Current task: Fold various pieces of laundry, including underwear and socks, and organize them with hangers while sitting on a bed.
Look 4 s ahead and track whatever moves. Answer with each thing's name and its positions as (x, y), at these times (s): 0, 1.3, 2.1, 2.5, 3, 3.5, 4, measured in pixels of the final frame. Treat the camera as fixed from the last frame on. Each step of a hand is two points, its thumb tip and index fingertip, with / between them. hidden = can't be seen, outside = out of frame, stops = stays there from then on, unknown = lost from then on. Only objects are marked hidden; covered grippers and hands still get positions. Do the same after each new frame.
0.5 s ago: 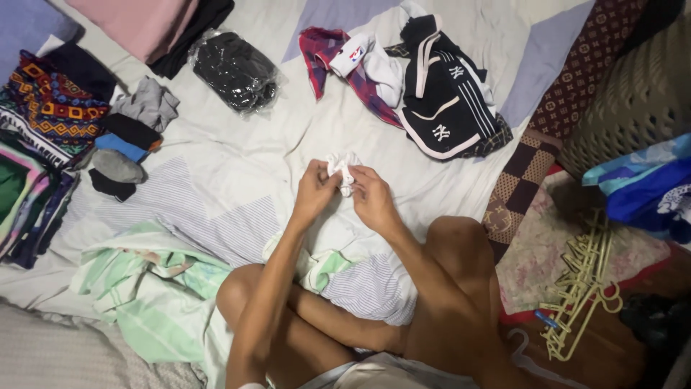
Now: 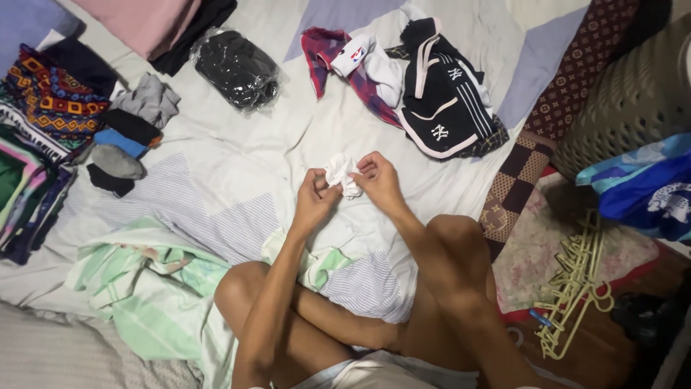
white socks: (342, 174) (353, 209) (382, 212) (391, 217) (365, 214) (300, 206) (90, 163)
left hand: (338, 187)/(328, 176) (339, 203)/(346, 195) (373, 225)/(362, 216) (378, 216)/(369, 200) (350, 214)/(363, 198) (295, 203)/(288, 190) (80, 155)/(56, 162)
right hand: (349, 176)/(357, 166) (355, 212)/(352, 186) (384, 210)/(393, 191) (402, 216)/(404, 204) (384, 225)/(379, 212) (316, 222)/(314, 201) (335, 237)/(327, 222)

